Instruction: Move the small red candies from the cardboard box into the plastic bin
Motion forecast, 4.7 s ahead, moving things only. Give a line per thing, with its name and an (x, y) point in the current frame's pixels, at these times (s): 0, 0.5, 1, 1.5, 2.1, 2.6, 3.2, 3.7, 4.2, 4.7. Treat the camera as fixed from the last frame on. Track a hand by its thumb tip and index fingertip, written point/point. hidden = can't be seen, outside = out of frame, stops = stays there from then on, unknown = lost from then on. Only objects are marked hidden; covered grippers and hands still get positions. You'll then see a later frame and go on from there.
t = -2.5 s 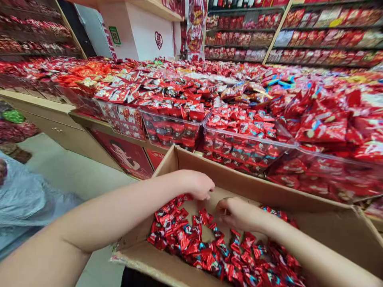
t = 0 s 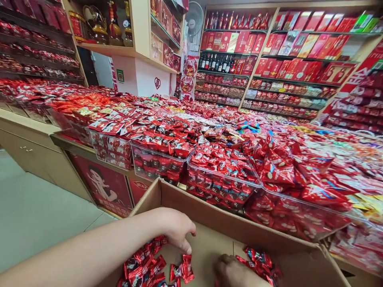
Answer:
small red wrapped candy: hidden hidden hidden outside (211, 253) hidden hidden hidden hidden hidden
left hand: (192, 256)/(197, 235) (192, 254)/(196, 232) (193, 248)/(197, 231) (197, 247)/(201, 232) (212, 262)/(224, 233) (199, 247)/(207, 250) (195, 253)/(202, 239) (193, 253)/(200, 238) (192, 254)/(198, 237) (191, 255)/(197, 236)

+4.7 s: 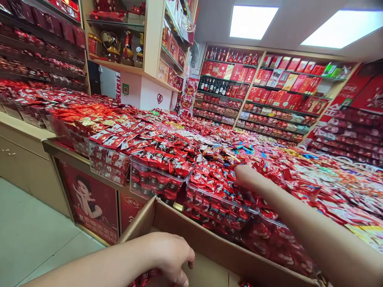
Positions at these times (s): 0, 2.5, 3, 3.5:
left hand: outside/(194, 268) outside/(190, 267) outside/(189, 264) (186, 284)/(189, 262)
right hand: (234, 178)/(237, 177) (242, 177)/(237, 178) (243, 193)/(241, 187) (247, 187)/(238, 187)

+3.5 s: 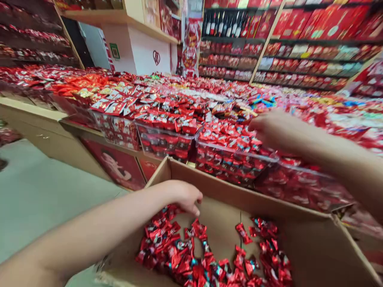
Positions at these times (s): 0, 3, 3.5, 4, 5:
left hand: (199, 218)/(201, 205) (234, 140)/(238, 138) (219, 136)/(223, 134) (259, 180)/(258, 181) (234, 242)/(244, 221)

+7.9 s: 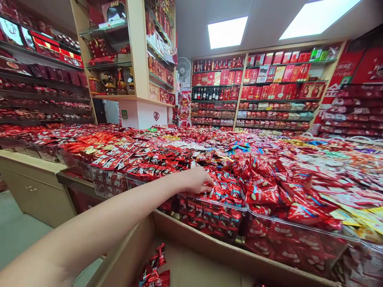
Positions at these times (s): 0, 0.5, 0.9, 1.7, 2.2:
left hand: (209, 189)/(212, 190) (208, 187)/(212, 187) outside outside outside

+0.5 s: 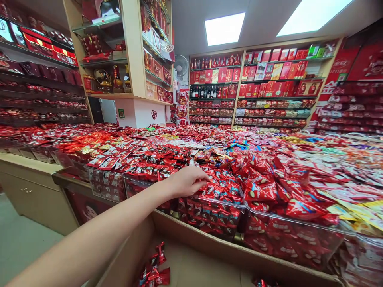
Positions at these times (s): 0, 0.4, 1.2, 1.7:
left hand: (205, 186)/(210, 186) outside outside outside

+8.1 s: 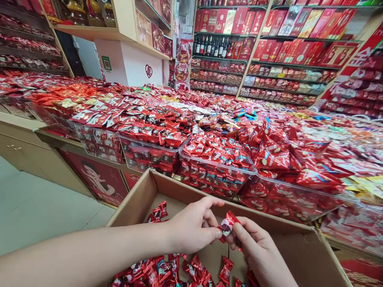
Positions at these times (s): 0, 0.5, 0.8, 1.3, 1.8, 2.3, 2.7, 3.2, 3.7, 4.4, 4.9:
small red wrapped candy: (228, 225) (236, 215) (236, 143) (207, 130) hidden hidden hidden hidden hidden hidden hidden
small red wrapped candy: hidden hidden hidden hidden hidden (206, 246) (215, 227) (220, 222) (220, 219) (221, 222) (217, 222)
left hand: (224, 236)/(224, 207) (219, 236)/(224, 211) (218, 240)/(227, 223) (213, 245)/(228, 238) (192, 225)/(201, 221) (196, 232)/(204, 218) (214, 245)/(220, 210) (219, 226)/(221, 216) (218, 216)/(222, 209) (220, 230)/(228, 210) (218, 228)/(227, 207)
right hand: (234, 225)/(228, 228) (243, 217)/(238, 210) (237, 140)/(233, 142) (204, 129)/(207, 133) (231, 242)/(230, 238) (206, 254)/(204, 239) (217, 232)/(217, 217) (222, 225)/(223, 219) (230, 221)/(228, 216) (228, 230)/(231, 222) (226, 238)/(225, 231)

